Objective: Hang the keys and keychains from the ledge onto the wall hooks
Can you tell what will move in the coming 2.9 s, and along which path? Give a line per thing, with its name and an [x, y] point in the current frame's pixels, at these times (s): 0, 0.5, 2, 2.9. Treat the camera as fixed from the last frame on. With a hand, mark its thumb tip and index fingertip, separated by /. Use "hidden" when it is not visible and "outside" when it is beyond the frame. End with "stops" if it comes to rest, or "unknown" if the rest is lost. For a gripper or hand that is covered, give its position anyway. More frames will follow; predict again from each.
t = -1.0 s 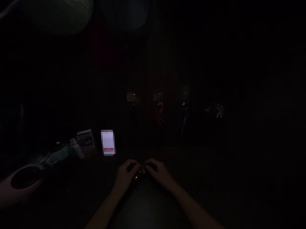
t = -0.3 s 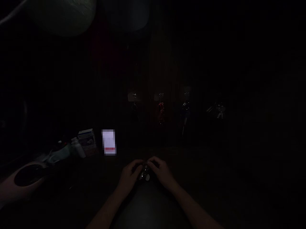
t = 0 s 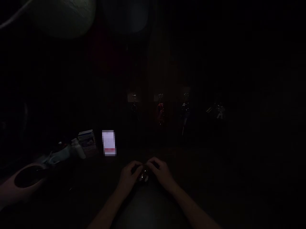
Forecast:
bunch of silver keys on a ring: [144, 174] [136, 166] [132, 119] [132, 119]
left hand: [142, 166]/[143, 167] [133, 154]/[134, 155] [132, 107]/[132, 110] [134, 140]/[133, 137]
right hand: [147, 162]/[147, 166] [153, 157]/[152, 162] [152, 159]/[152, 165] [152, 161]/[151, 166]

